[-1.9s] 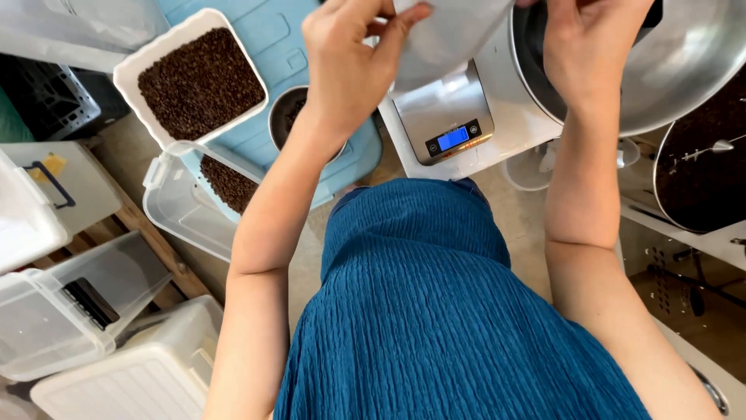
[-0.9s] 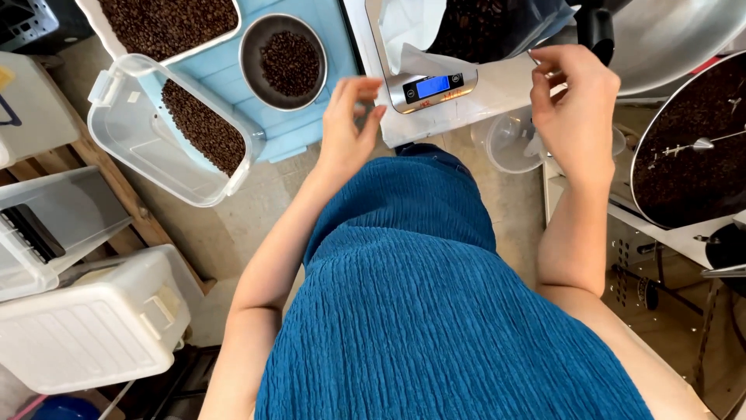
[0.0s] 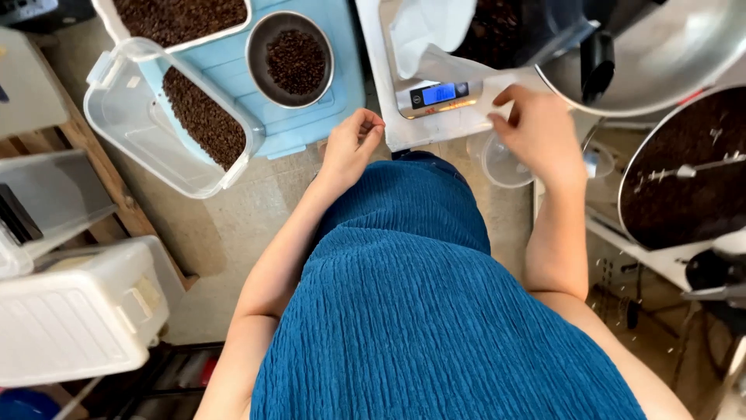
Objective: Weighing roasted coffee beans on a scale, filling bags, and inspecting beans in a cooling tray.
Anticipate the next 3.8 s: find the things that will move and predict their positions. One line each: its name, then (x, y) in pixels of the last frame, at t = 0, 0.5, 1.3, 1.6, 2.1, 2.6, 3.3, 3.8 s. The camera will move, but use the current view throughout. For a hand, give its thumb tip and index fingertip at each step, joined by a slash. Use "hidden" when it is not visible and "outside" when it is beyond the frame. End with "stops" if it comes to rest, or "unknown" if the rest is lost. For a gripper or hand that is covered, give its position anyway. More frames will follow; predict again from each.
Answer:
handful of roasted coffee beans: hidden hidden (240, 130) (174, 133) (161, 134) (138, 147) (113, 159) (157, 143)
left hand: (379, 128)/(380, 128) (293, 159)/(296, 158) (176, 183)/(190, 178) (152, 149)/(172, 131) (142, 126)/(141, 107) (118, 142)/(116, 119) (93, 152)/(88, 126) (135, 134)/(137, 109)
right hand: (495, 120)/(491, 109) (303, 150)/(295, 148) (241, 134)/(238, 131) (163, 123)/(163, 134) (162, 114)/(155, 116) (143, 132)/(141, 133) (118, 158)/(118, 156) (175, 126)/(175, 127)

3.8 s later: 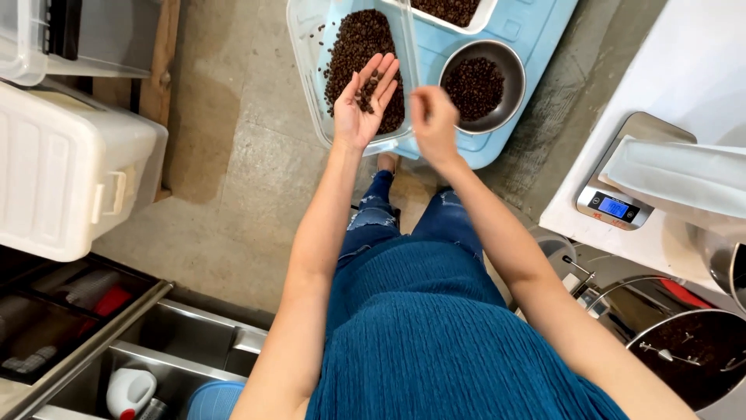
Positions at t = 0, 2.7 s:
left hand: (357, 72)/(380, 55) outside
right hand: (414, 97)/(410, 97) (570, 222)/(566, 213)

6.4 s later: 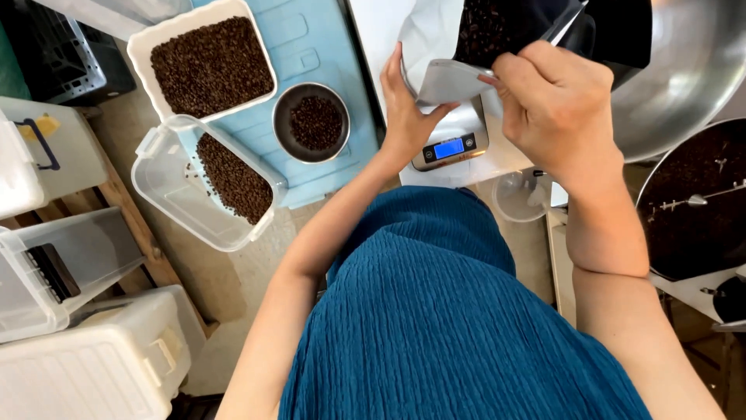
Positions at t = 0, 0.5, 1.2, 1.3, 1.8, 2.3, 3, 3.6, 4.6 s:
white coffee pouch: (460, 52) (469, 109) (470, 125) (470, 125) (444, 25) outside outside stops
left hand: (459, 101)/(397, 47) (458, 131)/(407, 81) (395, 167)/(370, 118) (396, 166)/(374, 115) (439, 70)/(395, 15) outside outside outside outside
right hand: (511, 55)/(508, 78) (502, 116)/(512, 131) (593, 140)/(591, 118) (565, 143)/(577, 114) outside outside outside outside outside

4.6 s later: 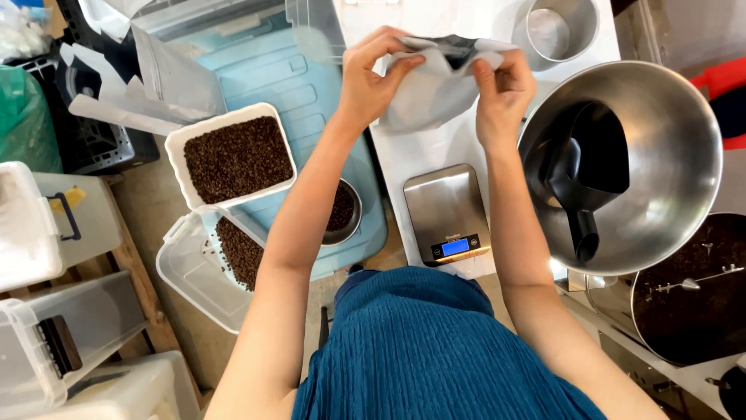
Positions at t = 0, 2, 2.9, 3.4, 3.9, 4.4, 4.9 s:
white coffee pouch: (175, 79) (175, 79) (183, 66) (278, 117) (422, 194) (472, 203) (454, 189)
left hand: (422, 58)/(404, 70) (337, 106)/(322, 120) (142, 55)/(135, 48) unknown
right hand: (477, 64)/(488, 77) outside (365, 207)/(359, 203) (449, 253)/(436, 249) (459, 284)/(445, 272) (438, 252)/(441, 229) (449, 276)/(446, 267)

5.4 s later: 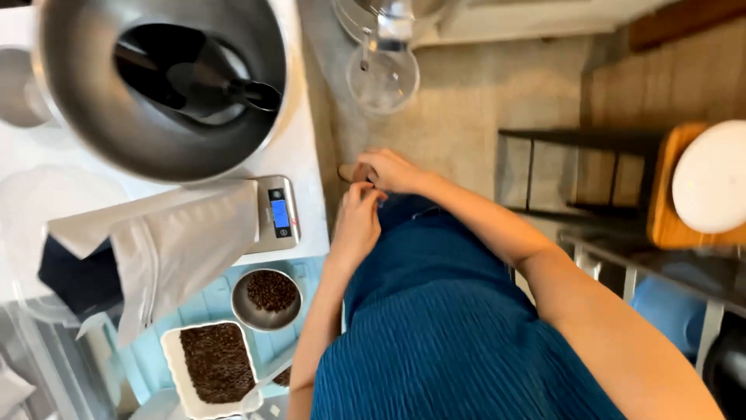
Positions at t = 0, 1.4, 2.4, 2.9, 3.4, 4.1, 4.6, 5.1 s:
left hand: (373, 206)/(382, 200) (515, 108)/(528, 80) (470, 132)/(462, 110) (460, 215)/(447, 200) (471, 207)/(461, 192) (366, 118)/(365, 108) (368, 136)/(368, 130) (374, 129)/(374, 122)
right hand: (371, 173)/(360, 171) (533, 117)/(527, 113) (472, 110)/(462, 108) (457, 170)/(447, 171) (461, 175)/(451, 177) outside (389, 5)/outside outside

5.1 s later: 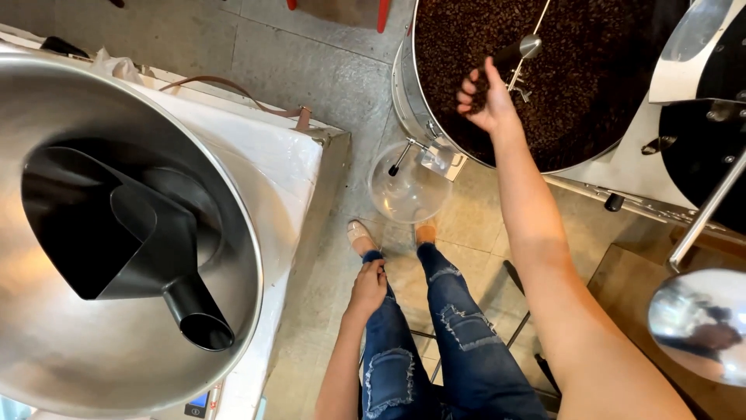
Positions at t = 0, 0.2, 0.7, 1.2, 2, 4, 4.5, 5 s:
left hand: (381, 274)/(385, 261) (382, 273)/(386, 261) (396, 282)/(404, 271) (377, 312)/(382, 296) (358, 323)/(358, 318) (363, 236)/(362, 235) (373, 253)/(369, 250) (409, 305)/(411, 305)
right hand: (486, 55)/(477, 79) (485, 60)/(476, 79) (486, 130)/(488, 136) (451, 227)/(460, 216) (434, 327)/(433, 311) unknown

